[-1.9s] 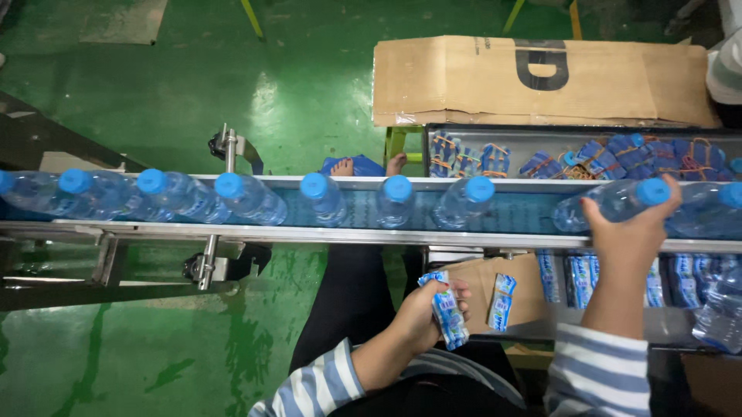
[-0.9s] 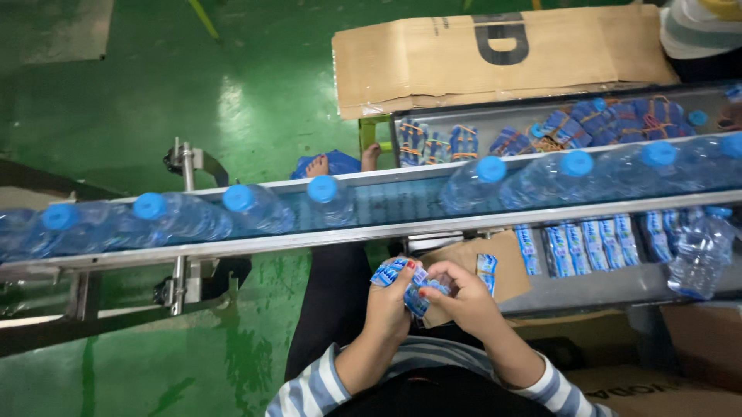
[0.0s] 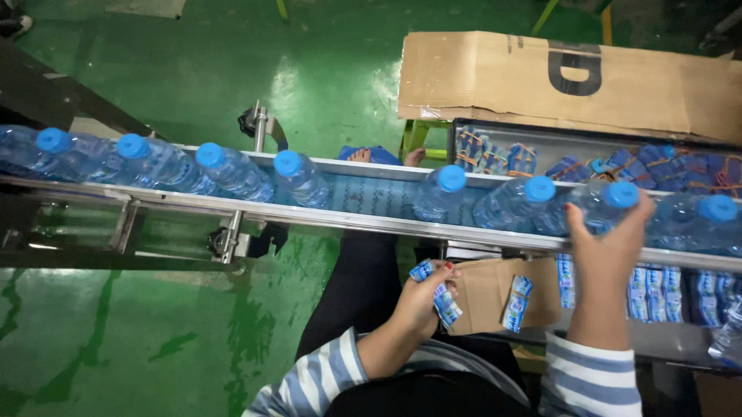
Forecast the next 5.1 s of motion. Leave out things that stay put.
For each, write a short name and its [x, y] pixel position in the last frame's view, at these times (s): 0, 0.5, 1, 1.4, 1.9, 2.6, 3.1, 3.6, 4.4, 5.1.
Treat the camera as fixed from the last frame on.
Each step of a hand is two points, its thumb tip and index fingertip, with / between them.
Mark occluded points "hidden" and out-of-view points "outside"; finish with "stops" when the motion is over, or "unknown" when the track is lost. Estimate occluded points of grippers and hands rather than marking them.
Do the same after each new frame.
bunch of blue sleeve labels: [439, 293] [444, 301] [435, 294] [452, 303] [454, 301] [426, 288] [440, 297] [435, 291] [436, 298] [432, 286]
single blue sleeve label: hidden hidden hidden [642, 240] [549, 206] hidden hidden hidden hidden hidden
single blue sleeve label: hidden hidden hidden hidden hidden [452, 287] [566, 197] hidden hidden hidden
left hand: [450, 266]/[446, 269] [448, 273]/[458, 274] [450, 273]/[444, 280] [459, 275]/[458, 282] [459, 277]/[459, 278] [448, 272]/[443, 275] [447, 269]/[460, 272] [443, 268]/[444, 269] [436, 273]/[457, 272] [450, 271]/[447, 273]
right hand: [572, 208]/[637, 190] [518, 250]/[589, 220] [456, 301]/[458, 293] [677, 251]/[656, 246] [522, 212]/[581, 183] [463, 291]/[461, 286] [556, 213]/[588, 217] [463, 269]/[510, 231] [567, 210]/[606, 208] [450, 290]/[466, 283]

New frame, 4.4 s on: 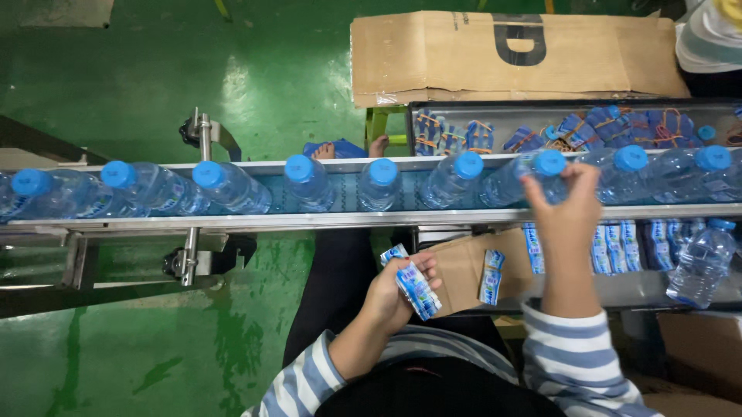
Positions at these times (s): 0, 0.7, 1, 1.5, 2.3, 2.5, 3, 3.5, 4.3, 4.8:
single blue sleeve label: hidden hidden [486, 253] [530, 179] hidden hidden hidden hidden hidden hidden
left hand: [410, 261]/[431, 256] [422, 257]/[421, 258] [428, 258]/[427, 271] [412, 258]/[430, 255] [415, 254]/[418, 256] [419, 257]/[417, 259] [405, 252]/[425, 248] [414, 253]/[419, 253] [409, 255]/[425, 253] [417, 256]/[423, 256]
right hand: [524, 182]/[559, 174] [425, 276]/[439, 266] [503, 241]/[497, 244] [505, 177]/[567, 154] [423, 250]/[461, 206] [429, 278]/[436, 277] [508, 176]/[544, 172] [431, 273]/[441, 260] [504, 181]/[561, 157] [457, 222]/[489, 198]

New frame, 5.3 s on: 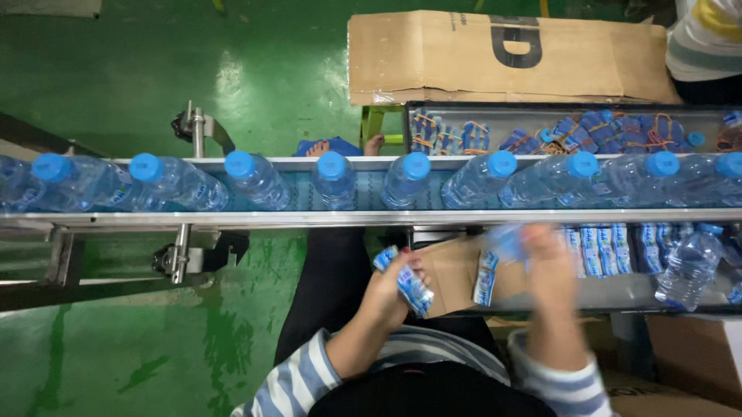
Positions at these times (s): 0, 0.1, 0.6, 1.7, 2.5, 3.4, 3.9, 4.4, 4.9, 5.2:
bunch of blue sleeve labels: [408, 284] [408, 281] [409, 283] [400, 279] [364, 281] [314, 298] [304, 304] [365, 304] [265, 292] [216, 282]
clear water bottle with blue cap: [554, 180] [554, 180] [554, 180] [372, 178] [272, 184] [166, 195] [578, 280] [595, 301] [528, 303] hidden
single blue sleeve label: [506, 241] [593, 196] [505, 176] [381, 170] [293, 175] [189, 185] [609, 281] hidden hidden hidden
left hand: [415, 254]/[420, 256] [407, 254]/[422, 250] [406, 255]/[424, 252] [391, 253]/[409, 249] [353, 255]/[372, 249] [301, 273]/[316, 260] [298, 283]/[310, 285] [365, 278]/[374, 275] [272, 262]/[267, 276] [185, 263]/[204, 248]
right hand: [537, 238]/[529, 241] [614, 203]/[600, 206] [480, 181]/[541, 151] [369, 181]/[404, 136] [288, 184]/[296, 129] [182, 203]/[166, 157] [596, 292]/[642, 281] [597, 289]/[659, 291] [291, 285]/[288, 279] [171, 171]/[190, 179]

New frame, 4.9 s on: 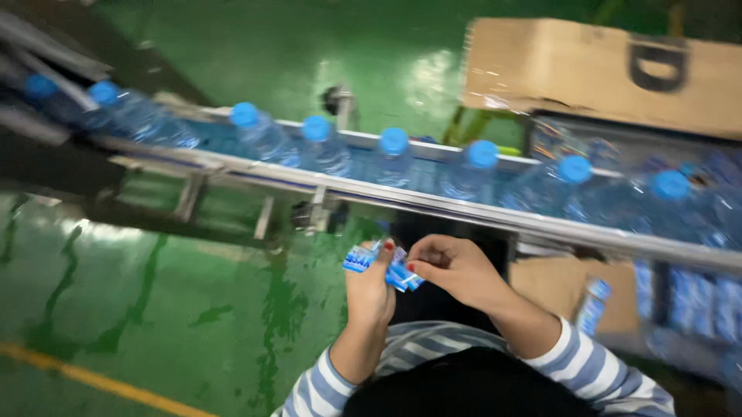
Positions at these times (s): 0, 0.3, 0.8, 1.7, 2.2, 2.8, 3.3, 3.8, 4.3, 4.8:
bunch of blue sleeve labels: [381, 265] [339, 245] [311, 245] [315, 230] [304, 242] [311, 230] [306, 235] [296, 239] [284, 227] [296, 234]
left hand: [392, 240]/[384, 251] [320, 221]/[336, 212] [289, 226]/[304, 215] [296, 208]/[311, 195] [283, 216]/[298, 204] [294, 208]/[309, 205] [284, 213]/[302, 199] [272, 224]/[287, 210] [275, 206]/[284, 201] [269, 207]/[290, 200]
right hand: [409, 266]/[407, 259] [344, 137]/[354, 148] [271, 151]/[265, 93] [323, 122]/[335, 130] [269, 149]/[271, 83] [322, 216]/[326, 215] [289, 145]/[307, 112] [256, 142]/[249, 79] [295, 210]/[305, 216] [287, 141]/[307, 123]

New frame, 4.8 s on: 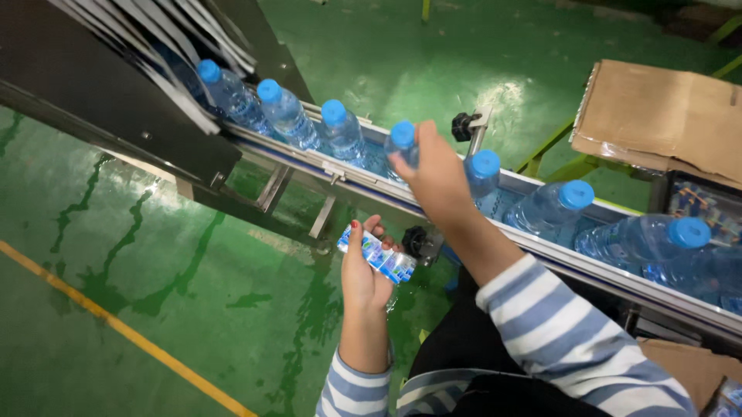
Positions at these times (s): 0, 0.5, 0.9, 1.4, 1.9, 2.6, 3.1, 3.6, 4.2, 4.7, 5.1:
bunch of blue sleeve labels: [378, 255] [364, 261] [372, 249] [386, 250] [370, 257] [385, 250] [365, 253] [363, 252] [368, 247] [356, 255] [375, 253]
left hand: [355, 223]/[377, 218] [352, 240]/[360, 229] [363, 226]/[374, 226] [369, 224]/[385, 214] [351, 228]/[367, 219] [366, 221]/[378, 228] [348, 226]/[356, 240] [368, 224]/[369, 239] [341, 212]/[363, 220] [358, 234]/[354, 222] [391, 237]/[386, 230]
right hand: [390, 159]/[417, 145] [336, 165]/[360, 90] [397, 253]/[397, 253] [389, 157]/[408, 152] [347, 182]/[360, 105] [443, 145]/[448, 159] [356, 174]/[383, 99] [407, 262]/[403, 246] [427, 140]/[436, 152] [342, 167]/[375, 94] [403, 250]/[402, 240]

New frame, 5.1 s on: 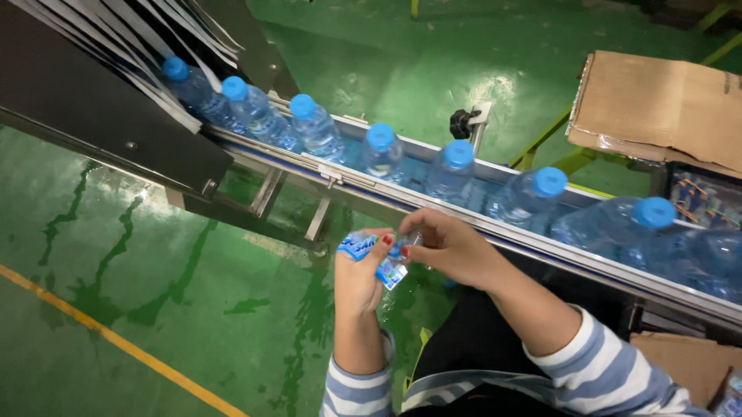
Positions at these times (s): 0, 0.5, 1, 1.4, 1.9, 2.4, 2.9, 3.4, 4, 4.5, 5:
bunch of blue sleeve labels: [374, 256] [375, 255] [360, 261] [357, 256] [373, 252] [360, 262] [352, 265] [369, 285] [512, 324] [597, 334] [654, 358]
single blue sleeve label: hidden hidden hidden hidden hidden hidden hidden hidden [719, 315] outside outside
left hand: [390, 239]/[384, 231] [364, 230]/[379, 214] [346, 236]/[361, 220] [357, 229]/[357, 221] [349, 217]/[370, 207] [338, 231]/[354, 220] [332, 238]/[344, 228] [367, 268]/[383, 262] [513, 288]/[532, 283] [609, 303]/[612, 307] [671, 328]/[675, 333]
right hand: [403, 252]/[402, 242] [393, 145]/[411, 154] [335, 158]/[353, 85] [375, 255]/[382, 245] [406, 143]/[414, 157] [327, 139]/[338, 108] [287, 140]/[291, 71] [375, 300]/[376, 249] outside outside outside

